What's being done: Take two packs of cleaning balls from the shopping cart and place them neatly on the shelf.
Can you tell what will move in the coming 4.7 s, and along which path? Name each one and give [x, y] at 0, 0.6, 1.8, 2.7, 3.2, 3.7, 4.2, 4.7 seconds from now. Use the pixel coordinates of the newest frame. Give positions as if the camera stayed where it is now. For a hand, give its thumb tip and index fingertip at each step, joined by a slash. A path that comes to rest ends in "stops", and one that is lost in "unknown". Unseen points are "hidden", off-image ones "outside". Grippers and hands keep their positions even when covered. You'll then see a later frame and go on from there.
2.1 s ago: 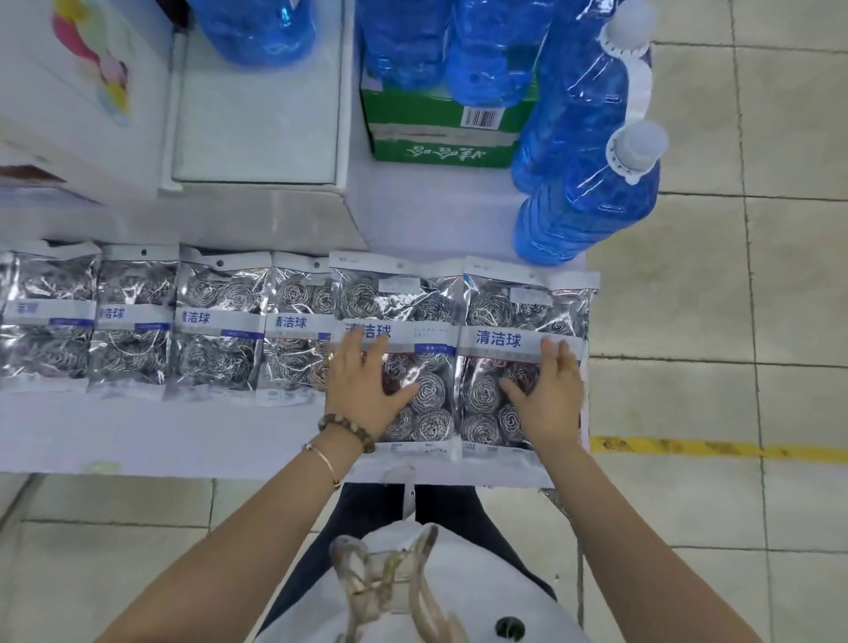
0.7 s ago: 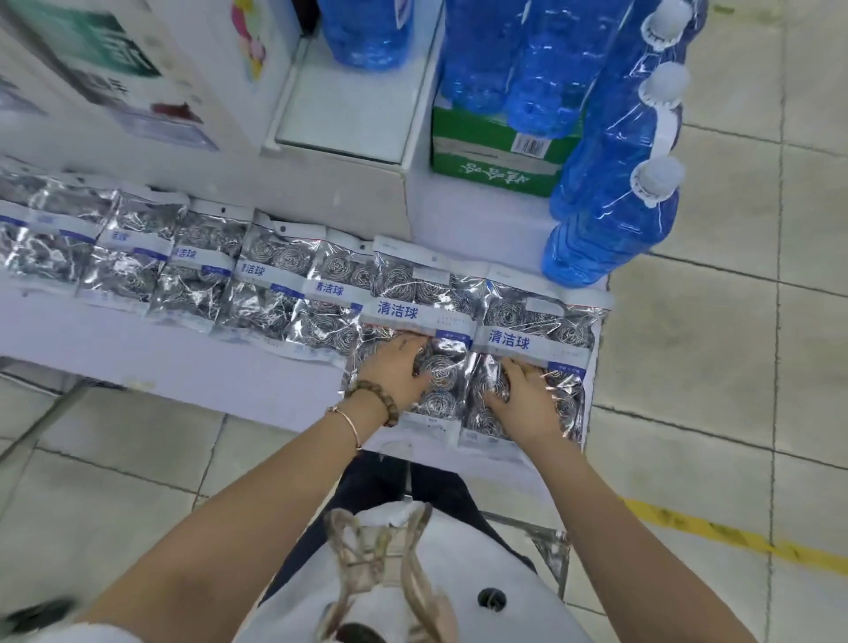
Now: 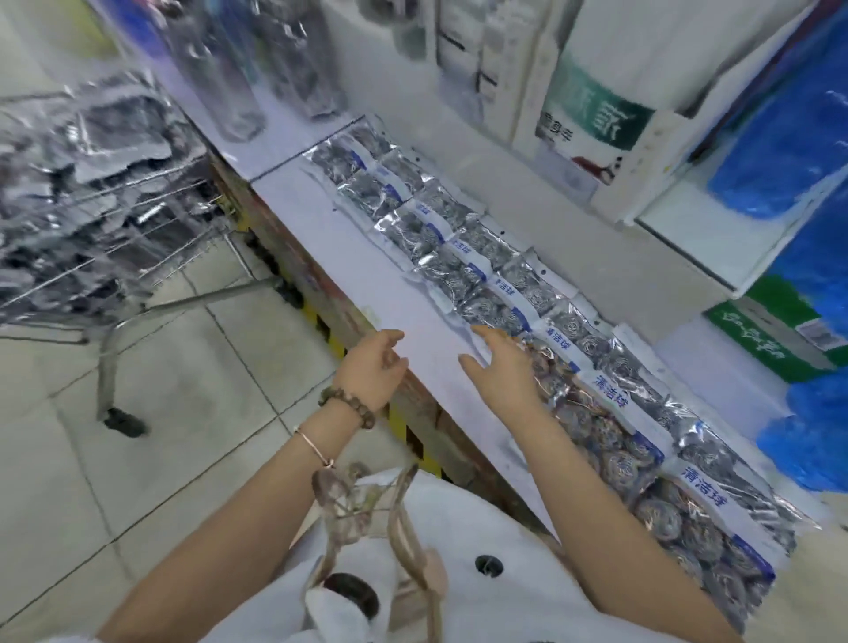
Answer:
large silver pack of cleaning balls: [117, 133] [117, 133] [117, 133] [130, 126] [129, 126] [102, 95] [131, 90] [207, 155]
small silver pack of cleaning balls: hidden outside outside outside outside outside [55, 102] [137, 118]
left hand: [405, 355]/[401, 332] [122, 322]/[117, 305] outside outside outside outside [34, 98]/[26, 91] [118, 117]/[122, 104]
right hand: [460, 354]/[471, 325] [198, 281]/[201, 256] [94, 110]/[112, 109] [113, 112]/[166, 106] [106, 112]/[148, 117] [93, 97]/[106, 84] [121, 107]/[112, 95] [181, 163]/[186, 168]

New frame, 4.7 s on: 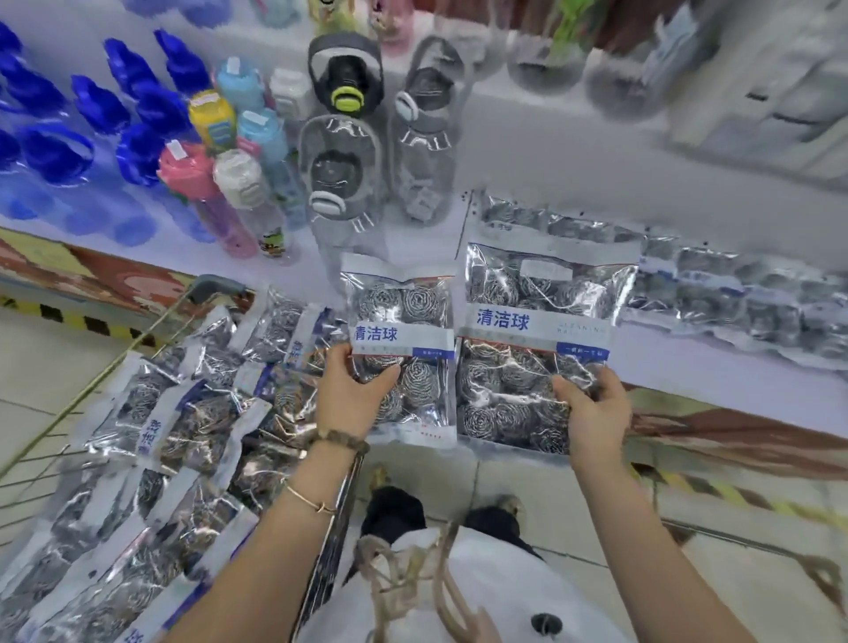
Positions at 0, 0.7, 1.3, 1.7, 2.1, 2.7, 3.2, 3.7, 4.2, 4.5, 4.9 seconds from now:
large silver pack of cleaning balls: [537, 345] [810, 445] outside outside outside outside outside outside outside outside outside
small silver pack of cleaning balls: [401, 351] [728, 394] outside outside outside outside stops
left hand: [397, 366]/[362, 345] [722, 402]/[678, 365] outside/[809, 306] outside/[838, 296] outside/[830, 298] outside/[842, 298] outside outside outside outside outside
right hand: [549, 376]/[565, 378] outside outside outside outside outside outside outside outside outside outside

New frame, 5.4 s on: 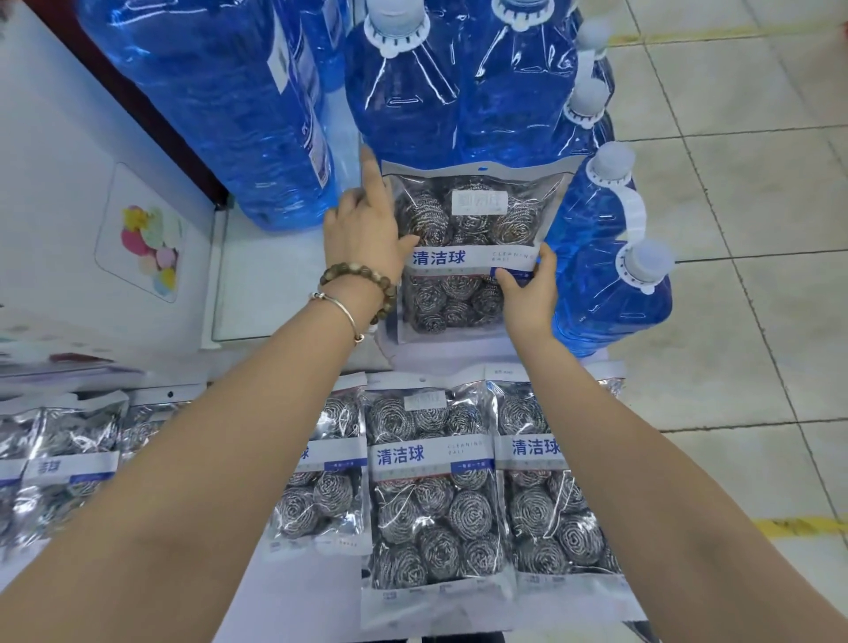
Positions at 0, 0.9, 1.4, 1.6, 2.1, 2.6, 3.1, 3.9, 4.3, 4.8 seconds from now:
left hand: [412, 230]/[355, 140] [365, 438]/[353, 390] outside outside outside outside outside outside outside outside
right hand: [500, 272]/[534, 244] [465, 421]/[465, 384] [232, 625]/[222, 588] outside outside outside outside outside outside outside

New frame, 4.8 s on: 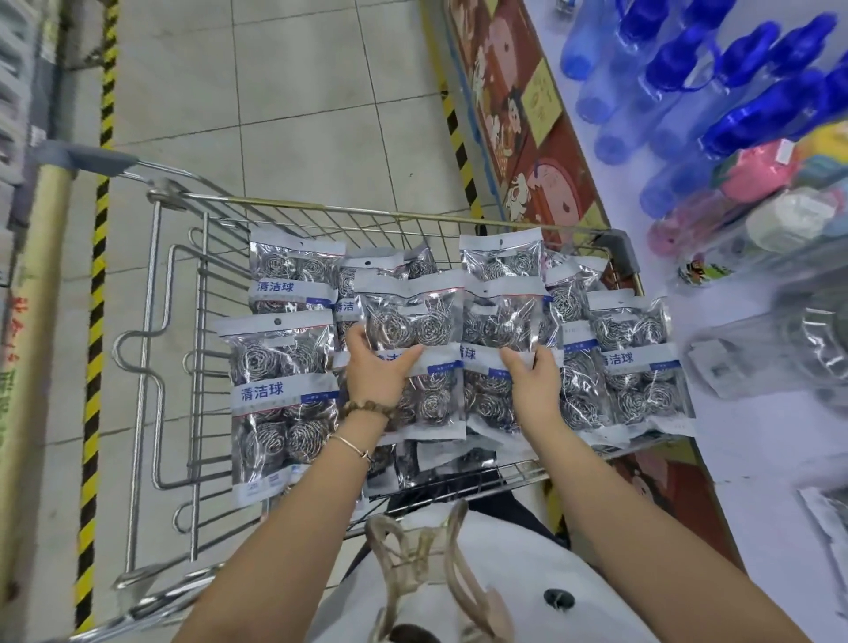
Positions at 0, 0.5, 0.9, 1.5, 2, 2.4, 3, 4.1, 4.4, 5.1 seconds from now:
small silver pack of cleaning balls: [413, 355] [442, 363] [546, 401] [736, 589] outside outside outside outside outside outside
small silver pack of cleaning balls: [506, 355] [580, 386] [683, 480] outside outside outside outside outside outside outside
left hand: [423, 344]/[366, 322] [442, 334]/[389, 310] [570, 373]/[521, 325] [834, 611]/[755, 496] outside outside outside outside outside outside
right hand: [505, 345]/[514, 352] [620, 380]/[654, 374] [741, 493]/[779, 498] outside outside outside outside outside outside outside

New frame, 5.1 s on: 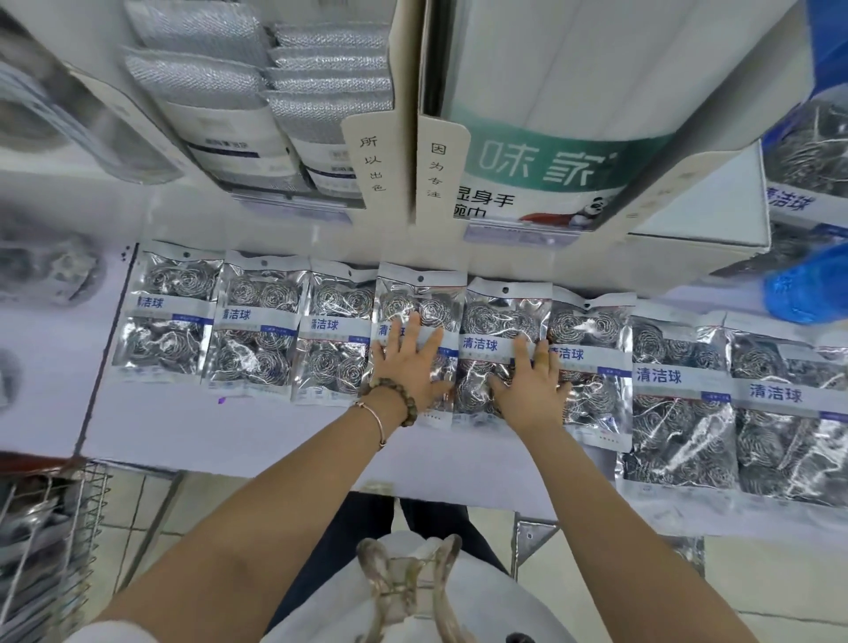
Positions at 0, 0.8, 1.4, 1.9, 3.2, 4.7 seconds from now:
left hand: [451, 379]/[436, 324] [297, 419]/[287, 389] outside outside outside outside
right hand: [488, 372]/[523, 332] [360, 396]/[354, 357] outside outside outside outside

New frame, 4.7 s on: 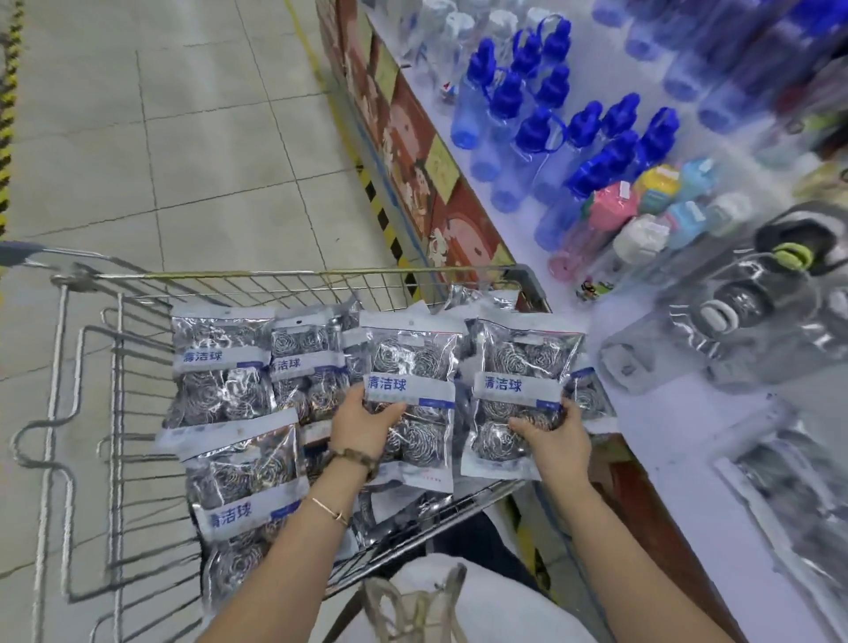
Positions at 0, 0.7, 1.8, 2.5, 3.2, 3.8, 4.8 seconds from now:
small silver pack of cleaning balls: [411, 398] [615, 447] outside outside outside stops
small silver pack of cleaning balls: [521, 395] [712, 516] outside outside outside stops
left hand: [408, 398]/[368, 379] [613, 447]/[597, 428] outside outside outside outside [577, 497]/[573, 472]
right hand: [506, 418]/[548, 399] [721, 548]/[778, 552] outside outside outside outside [660, 512]/[647, 475]

